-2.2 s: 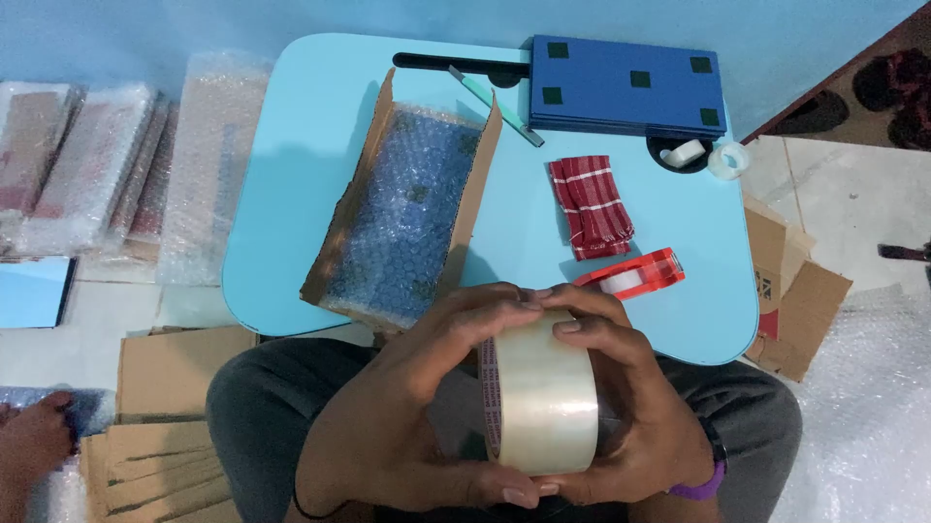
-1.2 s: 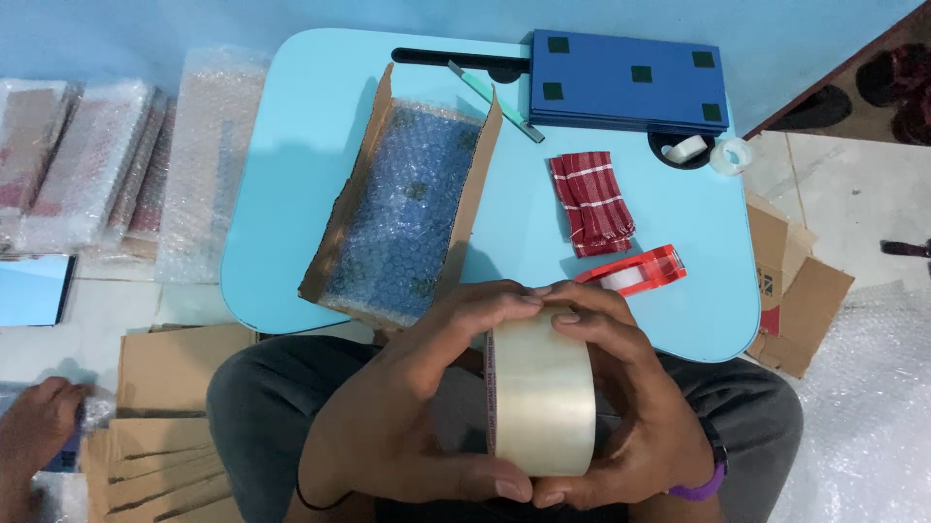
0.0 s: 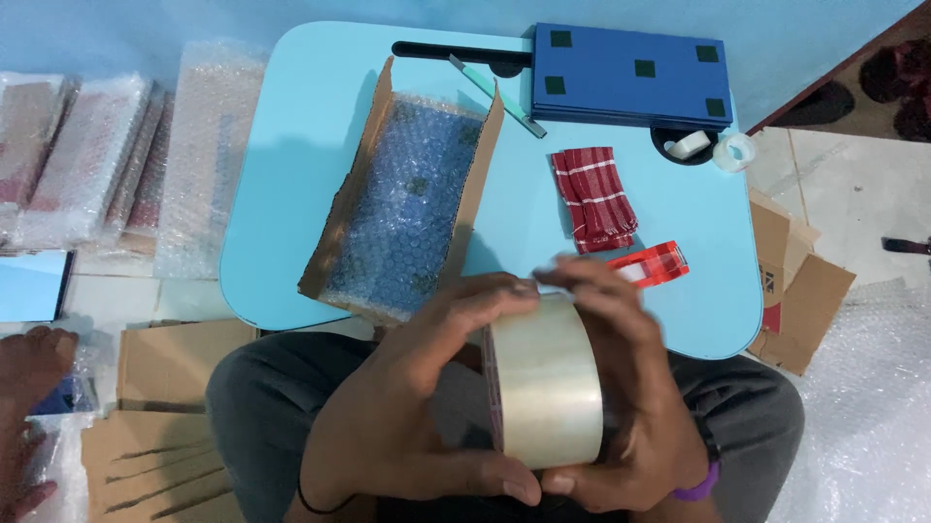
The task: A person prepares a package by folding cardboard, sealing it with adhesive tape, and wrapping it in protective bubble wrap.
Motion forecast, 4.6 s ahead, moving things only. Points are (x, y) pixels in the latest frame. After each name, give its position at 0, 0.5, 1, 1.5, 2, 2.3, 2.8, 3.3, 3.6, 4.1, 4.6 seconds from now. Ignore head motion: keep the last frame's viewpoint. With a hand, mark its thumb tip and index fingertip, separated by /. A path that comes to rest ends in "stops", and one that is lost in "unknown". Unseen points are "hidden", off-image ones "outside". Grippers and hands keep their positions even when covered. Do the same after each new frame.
large clear packing tape roll: (544, 382) (531, 346) (533, 352) (529, 355) (560, 410) (578, 400) (546, 332) (569, 339) (567, 337) (571, 341) (570, 344)
left hand: (533, 508)/(536, 302) (545, 469)/(526, 298) (539, 463)/(525, 286) (534, 469)/(523, 291) (540, 444)/(539, 324) (573, 494)/(582, 388) (589, 459)/(529, 372) (573, 434)/(555, 404) (564, 431)/(561, 394) (560, 436)/(566, 393) (564, 444)/(572, 404)
right hand: (535, 478)/(570, 293) (583, 428)/(536, 379) (595, 432)/(534, 363) (582, 440)/(538, 367) (628, 379)/(555, 379) (684, 345)/(603, 359) (594, 414)/(568, 345) (606, 413)/(590, 355) (605, 426)/(593, 357) (605, 421)/(592, 370) (600, 422)/(588, 380)

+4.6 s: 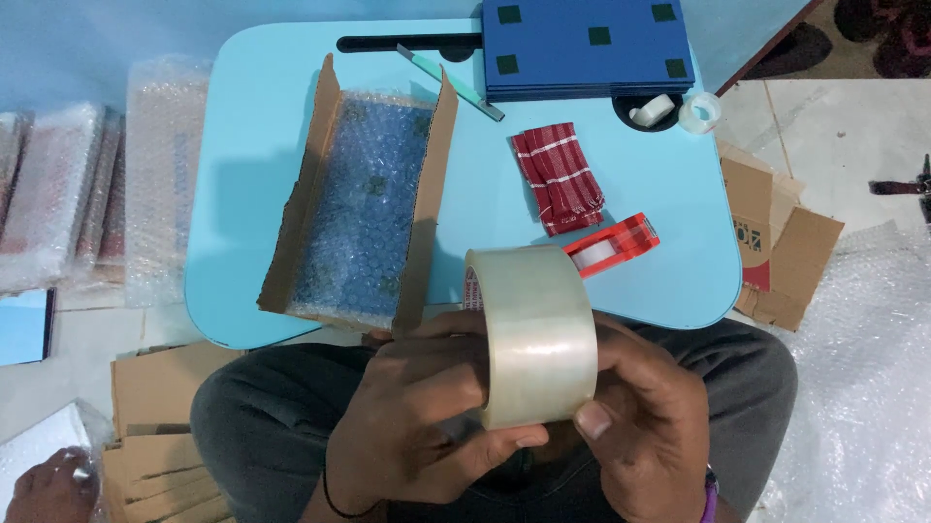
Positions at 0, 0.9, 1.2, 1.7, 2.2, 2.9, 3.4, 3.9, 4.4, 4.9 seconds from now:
large clear packing tape roll: (532, 336) (532, 332) (530, 332) (531, 324) (531, 316) (528, 332) (522, 363) (531, 334) (570, 418) (615, 420)
left hand: (524, 443)/(533, 400) (521, 427)/(502, 419) (528, 424)/(500, 423) (535, 422)/(499, 413) (541, 406)/(489, 409) (541, 438)/(502, 419) (534, 468)/(497, 452) (510, 452)/(448, 359) (512, 515)/(534, 490) (577, 482)/(594, 450)
right hand: (573, 413)/(558, 370) (611, 417)/(561, 344) (599, 412)/(561, 349) (608, 404)/(553, 330) (606, 406)/(548, 312) (605, 384)/(544, 320) (601, 402)/(541, 353) (530, 416)/(522, 352) (515, 471)/(525, 403) (547, 474)/(563, 408)

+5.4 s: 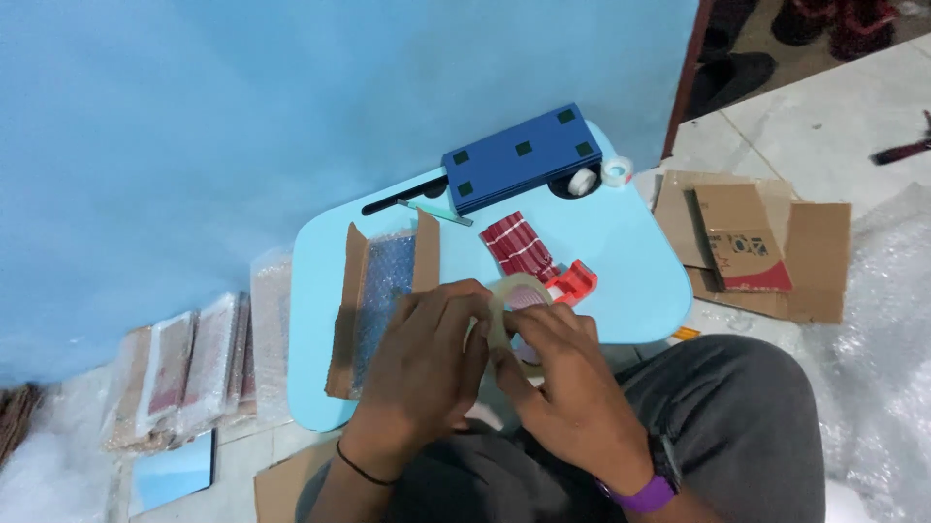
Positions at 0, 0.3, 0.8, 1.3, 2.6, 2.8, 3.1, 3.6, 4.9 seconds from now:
large clear packing tape roll: (516, 320) (516, 295) (529, 295) (530, 313) (531, 356) (529, 355) (547, 338) (501, 284) (487, 239)
cardboard package with bubble-wrapped blue panel: (383, 301) (383, 301) (383, 301) (383, 301) (383, 301) (383, 301) (401, 300) (449, 321) (437, 309)
left hand: (485, 337)/(487, 312) (486, 319)/(489, 296) (498, 311)/(497, 293) (499, 337)/(507, 274) (503, 325)/(517, 316) (498, 323)/(500, 291) (418, 289)/(337, 265) (451, 309)/(404, 302) (451, 307)/(443, 268)
right hand: (503, 368)/(496, 326) (511, 352)/(503, 314) (513, 345)/(513, 313) (534, 340)/(532, 316) (537, 341)/(527, 290) (547, 326)/(531, 312) (559, 303)/(546, 296) (505, 230)/(494, 232) (487, 190)/(485, 189)

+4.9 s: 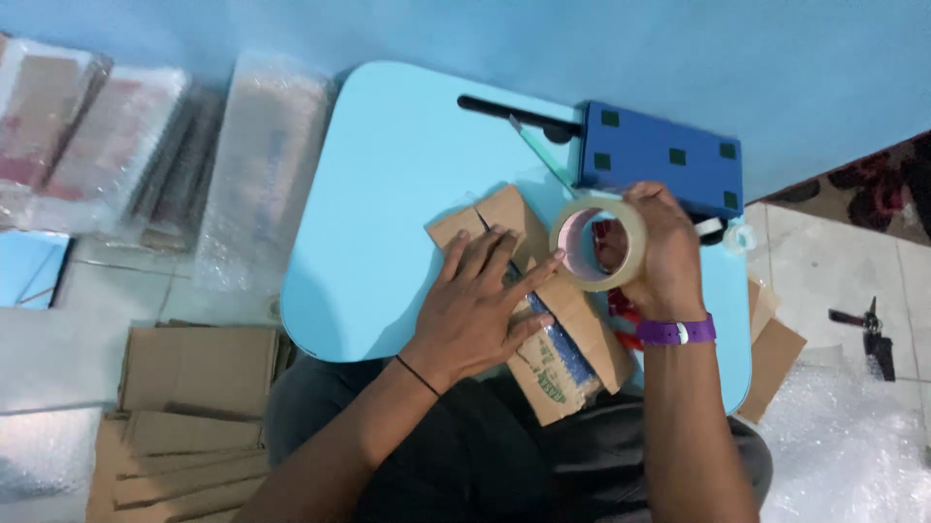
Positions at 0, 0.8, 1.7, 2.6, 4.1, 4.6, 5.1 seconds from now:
large clear packing tape roll: (598, 244) (605, 215) (617, 231) (651, 271) (546, 130) (544, 118) (578, 185)
cardboard package with bubble-wrapped blue panel: (529, 305) (531, 290) (528, 292) (525, 295) (519, 288) (514, 282) (514, 276)
left hand: (552, 316)/(554, 256) (583, 345)/(580, 282) (573, 360)/(584, 304) (576, 351)/(581, 310) (557, 334)/(543, 313) (556, 316)/(544, 299) (560, 279)/(554, 283)
right hand: (644, 197)/(641, 193) (664, 199)/(659, 196) (674, 223)/(667, 220) (677, 262)/(704, 267) (598, 96)/(582, 120) (606, 84)/(588, 98) (650, 165)/(626, 172)

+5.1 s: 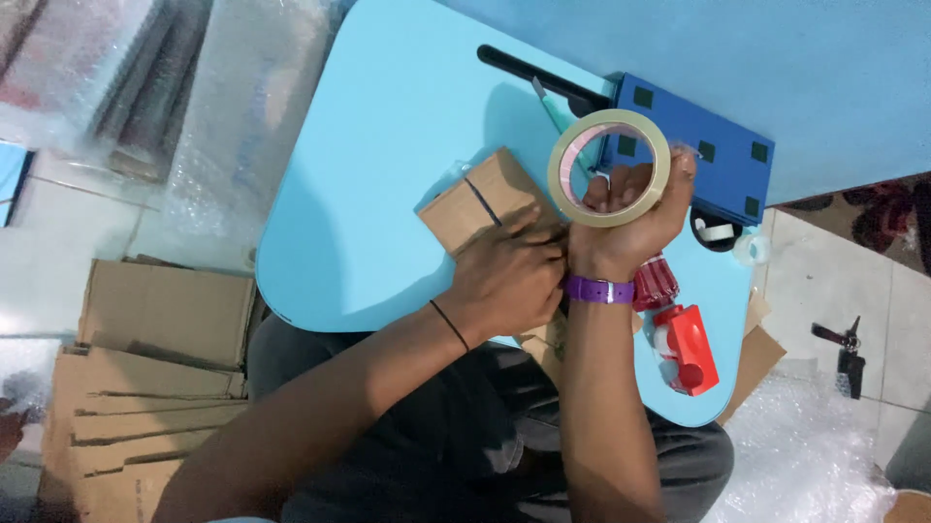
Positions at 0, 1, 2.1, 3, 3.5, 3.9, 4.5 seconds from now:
large clear packing tape roll: (610, 169) (521, 199) (529, 236) (524, 209) (562, 264) (559, 279) (556, 277)
cardboard package with bubble-wrapped blue panel: (521, 261) (542, 309) stops
left hand: (568, 269)/(558, 269) (461, 204)/(453, 175) (486, 161)/(490, 177) (467, 169)/(481, 170) (457, 182)/(465, 199) (444, 200)/(453, 221) (459, 212)/(457, 215)
right hand: (700, 159)/(668, 162) (577, 153)/(580, 153) (532, 174)/(517, 179) (511, 262)/(552, 218) (571, 300)/(590, 257) (573, 306)/(587, 264) (566, 311)/(578, 255)

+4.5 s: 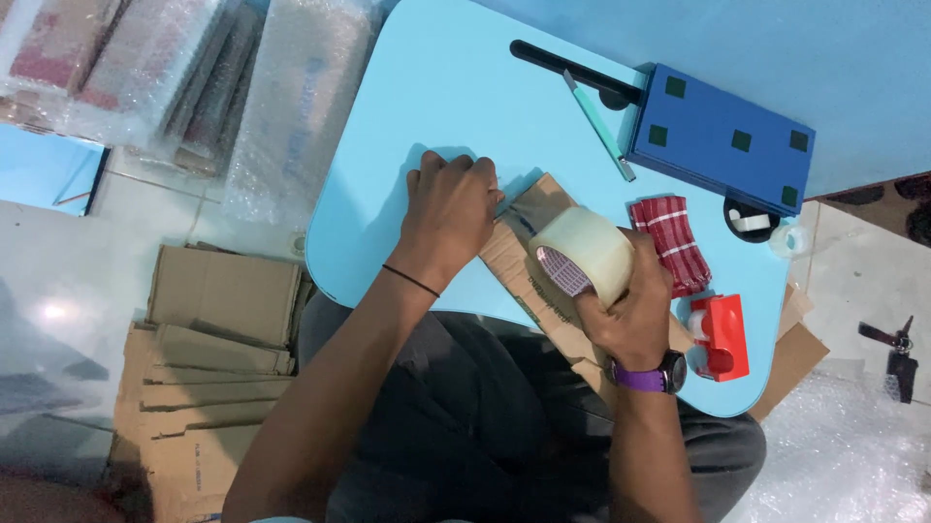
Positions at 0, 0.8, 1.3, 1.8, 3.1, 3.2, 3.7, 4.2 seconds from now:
large clear packing tape roll: (580, 257) (582, 257) (582, 259) (579, 243) (556, 253) (557, 255) (570, 253) (577, 252)
left hand: (488, 192)/(486, 195) (492, 201)/(503, 195) (451, 255)/(458, 182) (603, 411)/(625, 384) (622, 354)/(643, 330) (626, 357)/(626, 346) (497, 279)/(538, 229) (530, 279)/(519, 225)
right hand: (590, 290)/(603, 236) (592, 289)/(605, 239) (592, 289)/(603, 242) (601, 278)/(618, 212) (570, 274)/(556, 180) (573, 272)/(555, 186) (578, 283)/(582, 203) (567, 302)/(619, 227)

